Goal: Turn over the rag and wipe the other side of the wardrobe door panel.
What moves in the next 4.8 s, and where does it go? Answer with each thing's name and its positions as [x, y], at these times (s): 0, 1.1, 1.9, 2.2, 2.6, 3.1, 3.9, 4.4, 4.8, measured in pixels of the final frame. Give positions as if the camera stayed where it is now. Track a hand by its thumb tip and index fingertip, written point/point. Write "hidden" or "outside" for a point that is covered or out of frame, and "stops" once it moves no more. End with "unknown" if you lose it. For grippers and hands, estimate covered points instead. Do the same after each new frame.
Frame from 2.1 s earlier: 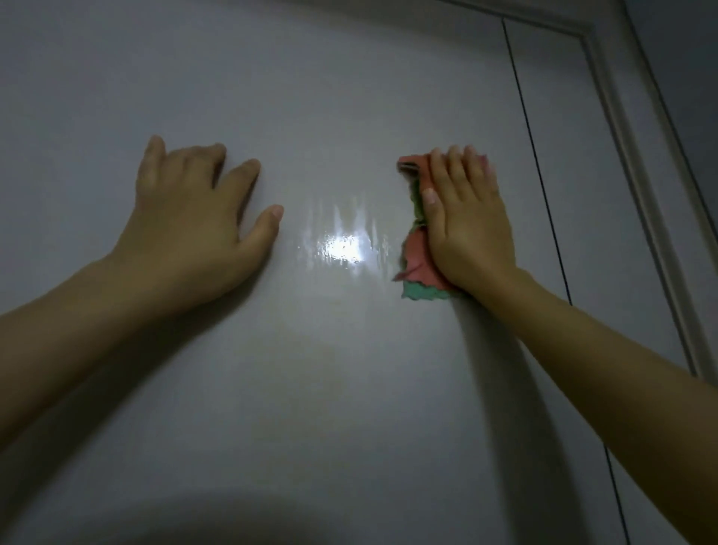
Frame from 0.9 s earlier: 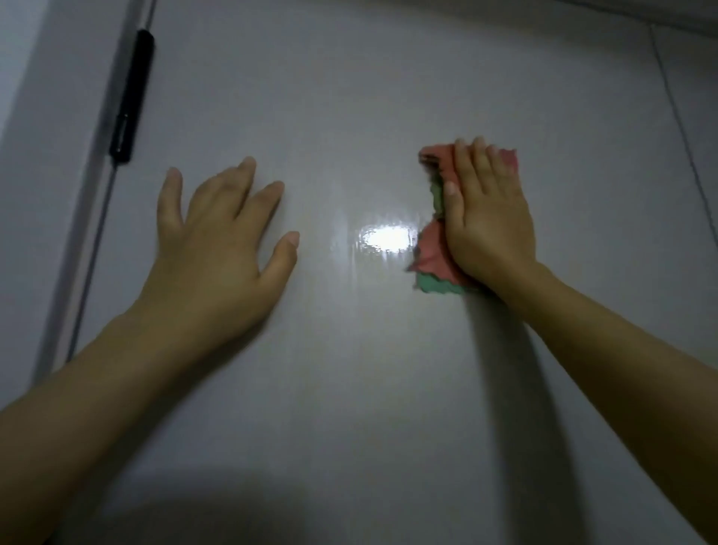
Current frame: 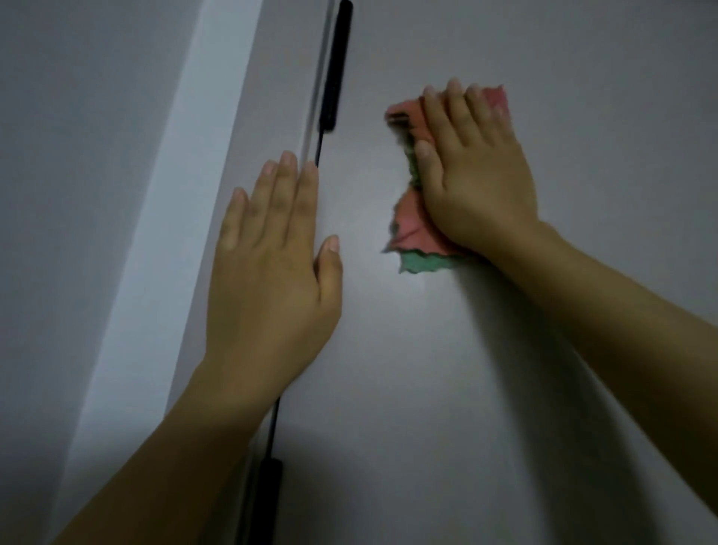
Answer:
red and green rag: [447, 178] [442, 305] [512, 258] [542, 293] [614, 279] [695, 261] outside outside outside
left hand: [327, 235]/[303, 159] [296, 333]/[258, 252] [319, 343]/[260, 254] [392, 366]/[360, 283] [428, 351]/[393, 277] [493, 342]/[385, 279] outside/[681, 279] outside outside
right hand: [417, 144]/[424, 91] [367, 314]/[359, 248] [452, 237]/[450, 178] [477, 296]/[454, 239] [555, 269]/[535, 214] [642, 237]/[637, 184] outside outside outside

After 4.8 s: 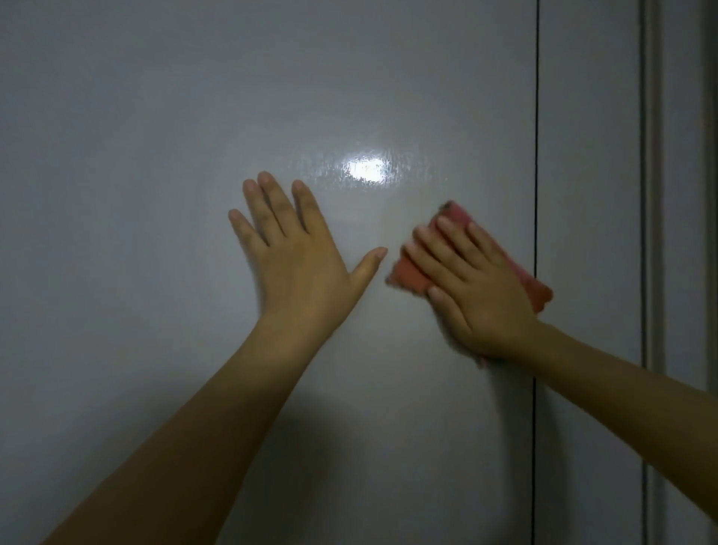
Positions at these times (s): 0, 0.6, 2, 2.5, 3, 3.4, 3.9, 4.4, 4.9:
red and green rag: [468, 279] [555, 264] [599, 380] [570, 413] [507, 378] [476, 342] [440, 383] [371, 384] [271, 389]
left hand: [381, 241]/[292, 177] [438, 271]/[364, 193] [439, 279]/[366, 196] [354, 343]/[322, 279] [355, 342]/[322, 279] [347, 342]/[319, 278] [275, 350]/[251, 288] [186, 361]/[170, 301] [59, 379]/[57, 311]
right hand: [429, 282]/[414, 237] [527, 248]/[533, 205] [571, 358]/[576, 318] [558, 379]/[586, 347] [487, 344]/[520, 308] [436, 332]/[433, 283] [401, 365]/[406, 314] [332, 370]/[336, 316] [236, 372]/[238, 317]

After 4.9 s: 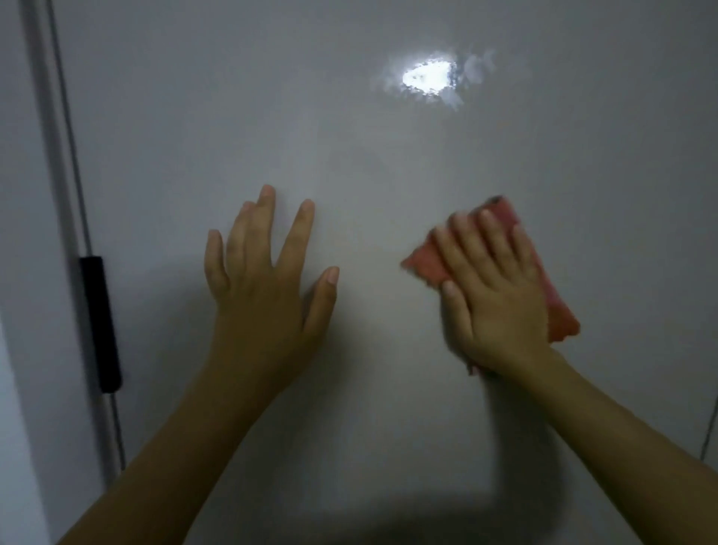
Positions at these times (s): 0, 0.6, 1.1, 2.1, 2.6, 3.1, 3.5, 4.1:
red and green rag: [491, 283] [410, 268] [302, 263] [191, 325] [240, 371] [315, 378] [427, 335] [460, 363]
left hand: [321, 267]/[293, 206] [228, 278]/[205, 223] [155, 316]/[134, 259] [117, 356]/[67, 306] [149, 350]/[71, 307] [170, 354]/[88, 314] [259, 366]/[215, 317] [370, 358]/[338, 304]
right hand: [446, 268]/[450, 214] [378, 248]/[401, 195] [270, 251]/[279, 193] [150, 328]/[126, 279] [205, 365]/[202, 315] [290, 356]/[307, 308] [404, 309]/[442, 267] [430, 357]/[430, 310]

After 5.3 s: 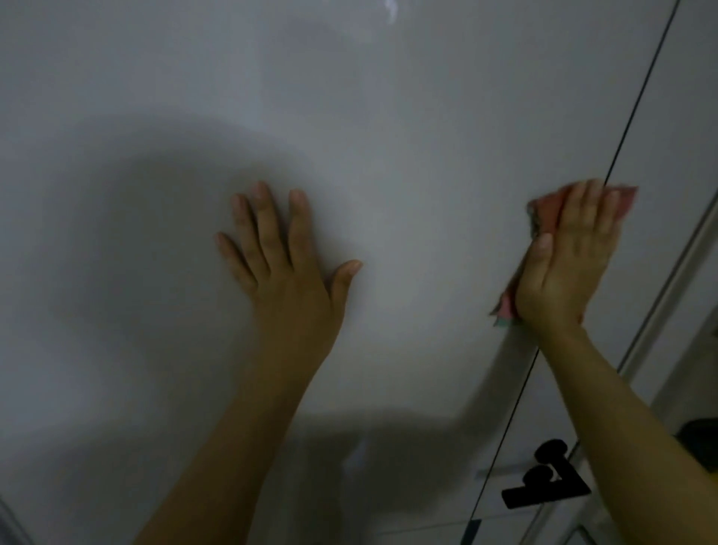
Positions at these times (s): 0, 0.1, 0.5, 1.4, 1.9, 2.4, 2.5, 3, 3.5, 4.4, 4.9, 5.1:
red and green rag: [561, 252] [550, 259] [593, 260] [604, 309] [607, 342] [588, 365] [570, 371] [549, 383] [513, 353] [435, 361] [385, 356] [396, 352]
left hand: [353, 249]/[286, 196] [353, 249]/[285, 195] [454, 273]/[401, 204] [488, 287]/[410, 207] [511, 312]/[457, 219] [512, 310]/[458, 218] [513, 310]/[457, 219] [493, 313]/[462, 222] [442, 326]/[396, 272] [340, 341]/[301, 296] [279, 354]/[244, 308] [249, 360]/[215, 311]
right hand: [541, 230]/[571, 183] [553, 232]/[594, 203] [573, 242]/[600, 198] [595, 290]/[618, 254] [613, 324]/[636, 299] [603, 346]/[620, 342] [577, 351]/[594, 352] [561, 360]/[585, 361] [487, 339]/[505, 302] [412, 340]/[427, 302] [357, 342]/[369, 300] [364, 345]/[367, 302]

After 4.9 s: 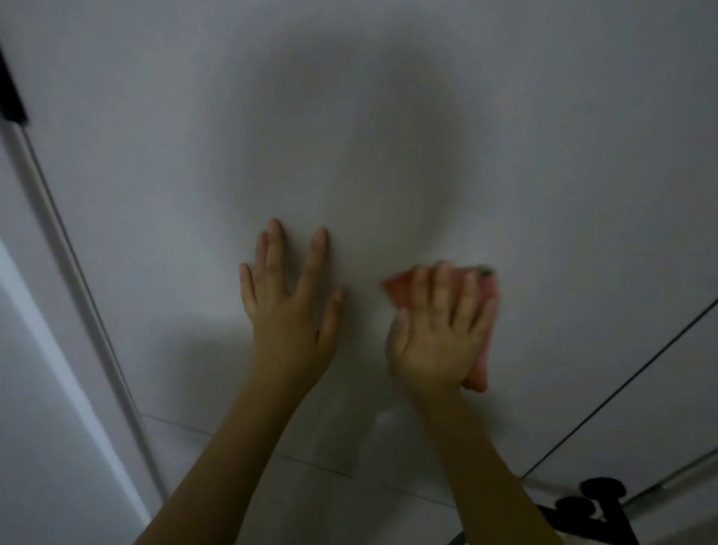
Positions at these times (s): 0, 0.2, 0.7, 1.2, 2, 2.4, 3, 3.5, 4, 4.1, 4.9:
red and green rag: [444, 321] [458, 321] [364, 285] [369, 265] [221, 274] [162, 281] [245, 302] [288, 316] [289, 338] [321, 349] [368, 360]
left hand: [338, 285]/[315, 230] [308, 281]/[288, 225] [236, 260]/[230, 213] [246, 261]/[235, 211] [93, 253]/[38, 204] [64, 270]/[38, 227] [127, 292]/[95, 251] [179, 283]/[169, 235] [229, 319]/[221, 276] [223, 314]/[221, 273] [250, 333]/[222, 277]
right hand: [418, 299]/[444, 258] [424, 303]/[441, 259] [347, 267]/[362, 220] [367, 241]/[408, 202] [208, 260]/[195, 211] [154, 285]/[116, 242] [230, 294]/[220, 252] [269, 294]/[279, 257] [252, 321]/[253, 287] [282, 329]/[283, 292] [330, 342]/[343, 301]

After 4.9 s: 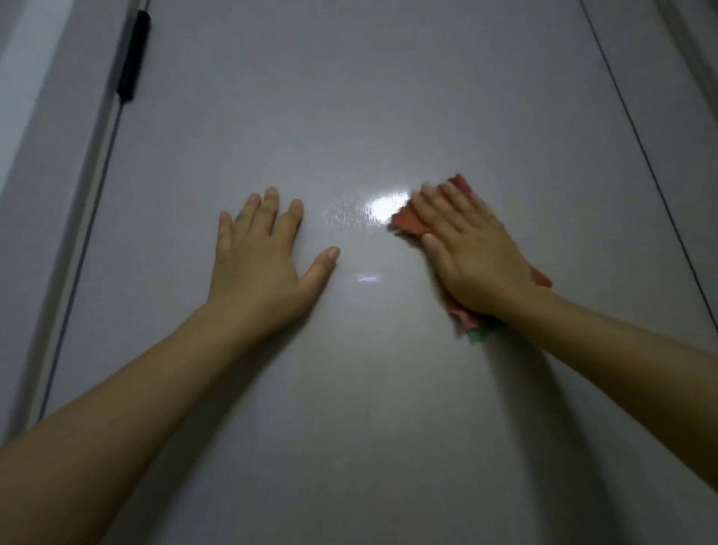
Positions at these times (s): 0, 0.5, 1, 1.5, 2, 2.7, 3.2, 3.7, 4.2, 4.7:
red and green rag: [467, 254] [517, 275] [648, 273] [660, 279] [692, 300] [715, 284] [701, 384] outside outside outside
left hand: [331, 244]/[295, 193] [457, 246]/[427, 184] [525, 257]/[457, 196] [563, 263]/[498, 198] [597, 279]/[530, 206] [590, 275]/[530, 204] [592, 279]/[532, 205] [590, 283]/[532, 209] [587, 311]/[521, 231] [544, 375]/[472, 287]
right hand: [423, 230]/[418, 194] [486, 245]/[483, 202] [635, 237]/[648, 206] [649, 246]/[671, 215] [690, 266]/outside [712, 250]/outside [674, 344]/[691, 301] outside [717, 459]/[716, 404] outside

